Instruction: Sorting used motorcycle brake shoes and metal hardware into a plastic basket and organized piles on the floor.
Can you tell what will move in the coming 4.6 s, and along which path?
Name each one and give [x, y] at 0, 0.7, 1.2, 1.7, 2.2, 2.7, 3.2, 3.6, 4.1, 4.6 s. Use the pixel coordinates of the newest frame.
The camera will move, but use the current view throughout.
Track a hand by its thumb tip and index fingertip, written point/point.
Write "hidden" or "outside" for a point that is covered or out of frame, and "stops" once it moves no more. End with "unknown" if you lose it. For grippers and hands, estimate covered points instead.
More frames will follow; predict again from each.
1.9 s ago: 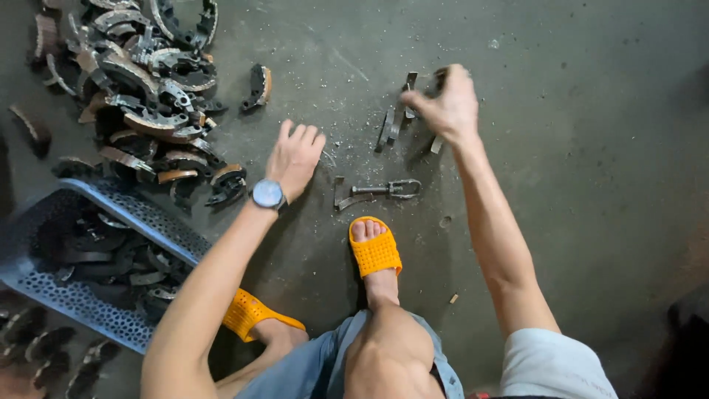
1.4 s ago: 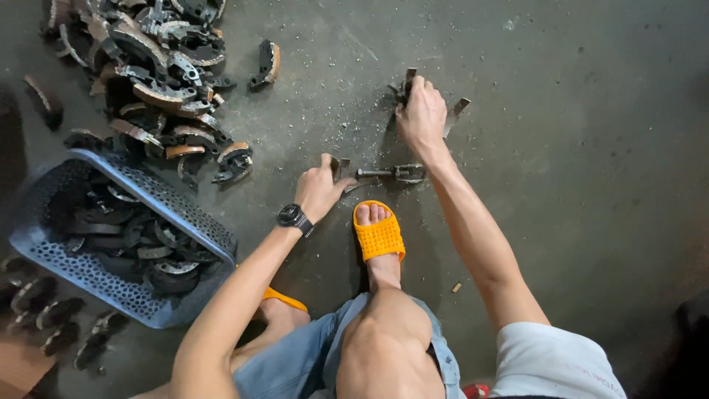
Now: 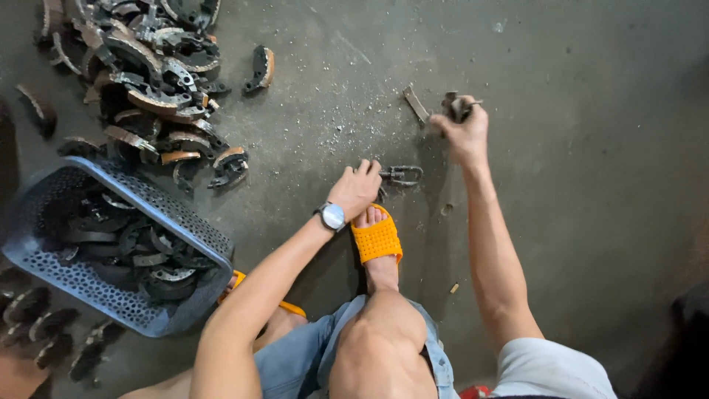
metal rod with U-shaped bracket: [397, 175] [397, 172] [157, 208] hidden hidden hidden hidden hidden hidden hidden
bunch of flat metal strips: [456, 107] [441, 115] [322, 149] hidden hidden hidden hidden hidden hidden hidden
heap of used brake shoes: [144, 83] [144, 83] [144, 83] [144, 83] [144, 83] [144, 83] [144, 83] [144, 83] [144, 83] [149, 70]
left hand: [371, 183]/[371, 182] [380, 178]/[379, 174] [183, 220]/[182, 238] unknown
right hand: [431, 119]/[448, 105] [443, 119]/[450, 121] [300, 149]/[306, 134] outside outside outside outside outside [88, 190]/[54, 170] [113, 159]/[81, 134]

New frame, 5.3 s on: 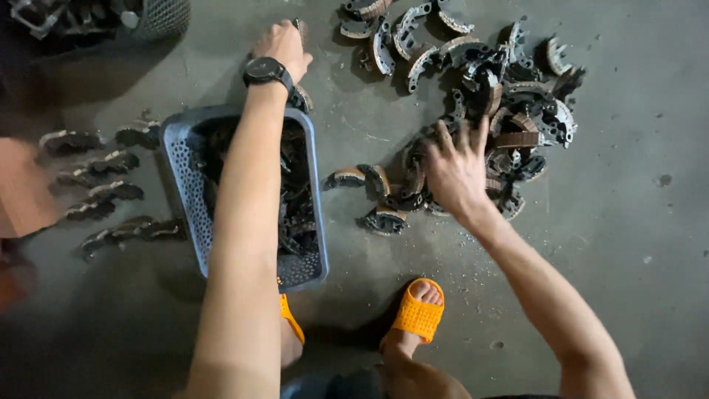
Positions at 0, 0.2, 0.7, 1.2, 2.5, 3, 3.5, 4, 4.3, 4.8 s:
heap of used brake shoes: [493, 122] [490, 136] [490, 136] [490, 136] [469, 132] [473, 126] stops
brake shoe with ribbed brown lining: [297, 33] [299, 21] [376, 78] hidden hidden hidden hidden hidden hidden hidden
dark curved brake shoe: [299, 98] [299, 98] [394, 118] hidden hidden hidden hidden hidden hidden hidden
brake shoe with orange lining: [384, 221] [384, 221] [384, 221] [384, 221] [384, 221] [388, 168] [435, 161] stops
gray curved brake shoe: hidden hidden hidden hidden hidden [528, 217] [528, 217] [525, 209] [512, 214] [512, 214]
left hand: [308, 55]/[286, 32] [306, 27]/[293, 24] [392, 79]/[369, 76] [367, 157]/[381, 131] [433, 143]/[433, 96] [387, 164]/[383, 155] [428, 295]/[421, 278] [401, 304]/[395, 293] [407, 305]/[406, 298] [399, 288]/[396, 284]
right hand: [427, 167]/[422, 138] [331, 116]/[331, 96] [406, 125]/[401, 115] [493, 254]/[498, 244] unknown

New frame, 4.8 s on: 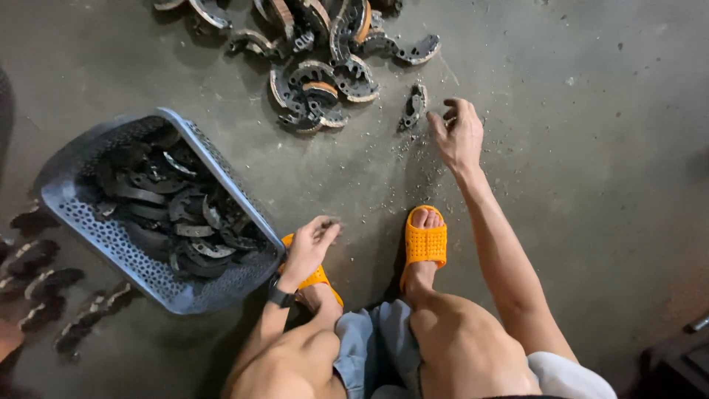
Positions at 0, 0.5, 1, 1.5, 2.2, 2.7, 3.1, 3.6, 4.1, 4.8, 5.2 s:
gray curved brake shoe: [413, 106] [413, 106] [413, 106] [448, 92] [366, 184] stops
gray curved brake shoe: [358, 82] [362, 96] [366, 150] [356, 170] stops
dark brake shoe with pale edge: hidden [328, 122] [328, 122] [328, 122] [327, 122] [352, 229] stops
dark curved brake shoe: hidden [300, 123] [300, 123] [300, 123] [294, 123] [340, 200] stops
gray brake shoe with pale edge: hidden [280, 86] [280, 86] [280, 86] [280, 86] [280, 86] [234, 82] [244, 85] stops
brake shoe with brown lining: hidden hidden hidden hidden hidden hidden [304, 72] [382, 121] [389, 192] stops
dark curved brake shoe: hidden hidden hidden hidden hidden hidden hidden hidden [321, 31] [393, 151] [391, 148]
brake shoe with brown lining: hidden hidden hidden hidden hidden hidden hidden hidden [299, 67] [298, 105] [372, 214]
left hand: [339, 226]/[340, 225] [312, 235]/[307, 212] [360, 319]/[347, 287] [348, 309]/[328, 284] [303, 133]/[300, 118] [307, 138]/[291, 127] [256, 98]/[238, 69] [299, 48]/[296, 45] [302, 74]/[290, 67] [306, 101]/[306, 104] [346, 179]/[340, 164]
right hand: [428, 116]/[444, 104] [383, 124]/[371, 106] [385, 142]/[378, 137] [447, 97]/[464, 79] [335, 141]/[335, 117] [336, 113]/[342, 94] [317, 88]/[307, 64] [370, 128]/[381, 126] [307, 35]/[313, 15] [381, 142]/[382, 135] [289, 17]/outside

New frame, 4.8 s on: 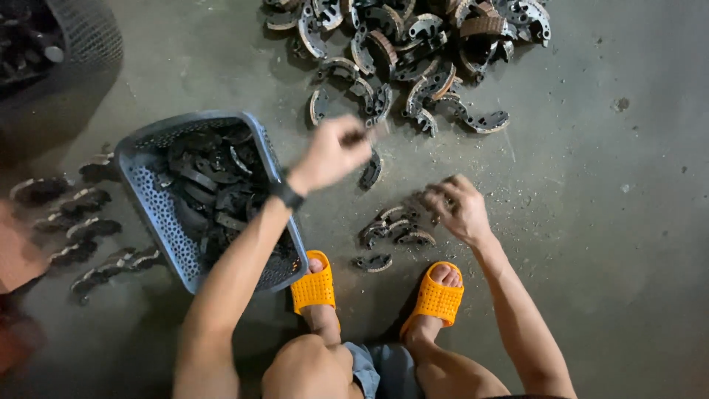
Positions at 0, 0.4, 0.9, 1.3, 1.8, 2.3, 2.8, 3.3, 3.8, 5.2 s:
brake shoe with brown lining: [359, 136] [395, 254] [395, 254] [395, 254] [395, 254] [395, 254] [395, 254] [395, 254] hidden hidden
silver-gray brake shoe: hidden [422, 28] [422, 89] [422, 186] [390, 204] [390, 204] [390, 204] [390, 204] [390, 204] hidden
gray curved brake shoe: [339, 68] [339, 68] [344, 68] [354, 108] [361, 92] [361, 92] [355, 86] [465, 180] [435, 223] hidden
brake shoe with ribbed brown lining: hidden hidden hidden hidden hidden hidden hidden [414, 74] [397, 236] [424, 218]
left hand: [374, 144]/[373, 147] [385, 220]/[383, 204] [332, 74]/[346, 58] [352, 106]/[361, 88] [353, 135]/[340, 120] [364, 131]/[361, 133] [342, 91]/[343, 86] [411, 88]/[405, 82] [392, 250]/[391, 228] [399, 122]/[395, 115]
right hand: [428, 195]/[430, 188] [379, 64]/[405, 54] [428, 102]/[428, 93] [425, 179]/[420, 168] [450, 119]/[435, 93] [419, 168]/[425, 164] [372, 102]/[369, 91] [459, 186]/[465, 180] [440, 221]/[442, 208] [436, 155]/[441, 158]

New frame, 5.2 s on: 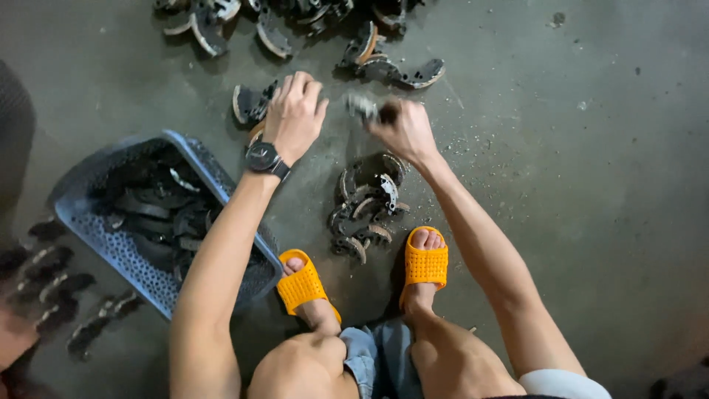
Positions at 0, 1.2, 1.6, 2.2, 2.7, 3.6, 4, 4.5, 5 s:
wide gray brake shoe with tan lining: [422, 74] [422, 74] [410, 69] [304, 83] stops
gray brake shoe with worn lining: hidden hidden hidden hidden [444, 78] [410, 136] [401, 174] [455, 193] [428, 194]
gray brake shoe with worn lining: hidden hidden hidden hidden [350, 18] [381, 130] [383, 173] [404, 243] [322, 216]
left hand: [325, 99]/[318, 93] [359, 54]/[359, 43] [315, 120]/[308, 102] [277, 122]/[252, 105] [365, 48]/[365, 33] [383, 137]/[391, 125] [392, 182]/[381, 160] [413, 248]/[421, 235] [324, 213]/[327, 197]
right hand: [374, 123]/[380, 125] [411, 162]/[419, 157] [402, 87]/[423, 75] unknown

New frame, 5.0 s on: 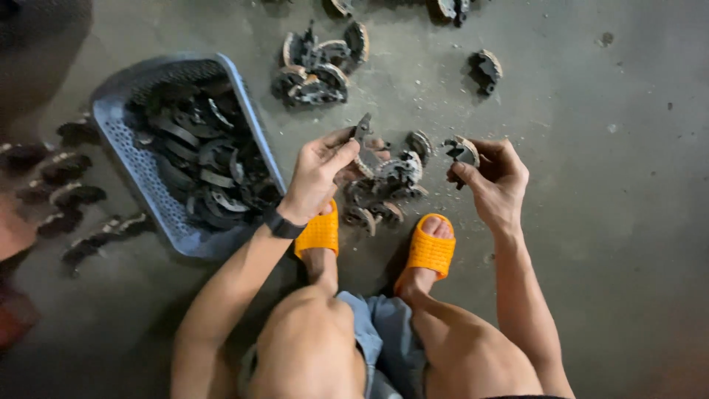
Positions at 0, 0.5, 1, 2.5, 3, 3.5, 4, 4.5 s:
black brake shoe with pale lining: [485, 71] [485, 71] [485, 71] [485, 71] [485, 71] [485, 68] [357, 80] hidden
gray brake shoe with worn lining: [462, 155] [307, 89] hidden hidden hidden hidden hidden hidden
gray brake shoe with worn lining: [363, 146] [287, 125] [313, 42] hidden hidden hidden hidden hidden
silver-gray brake shoe: hidden hidden hidden [473, 37] [408, 190] [393, 196] stops
dark brake shoe with pale edge: hidden hidden hidden [353, 50] [375, 158] [372, 152] stops
left hand: [366, 141]/[371, 130] [290, 130]/[290, 117] [321, 40]/[315, 38] [354, 43]/[362, 13] [394, 191]/[404, 167] [373, 155]/[373, 133] [363, 131]/[364, 125] [301, 48]/[300, 41]
right hand: [452, 165]/[467, 145] [321, 112]/[337, 73] [393, 169]/[396, 147] [476, 29]/[474, 4] [425, 187]/[430, 171] [474, 83]/[493, 66] [367, 65]/[379, 42] outside

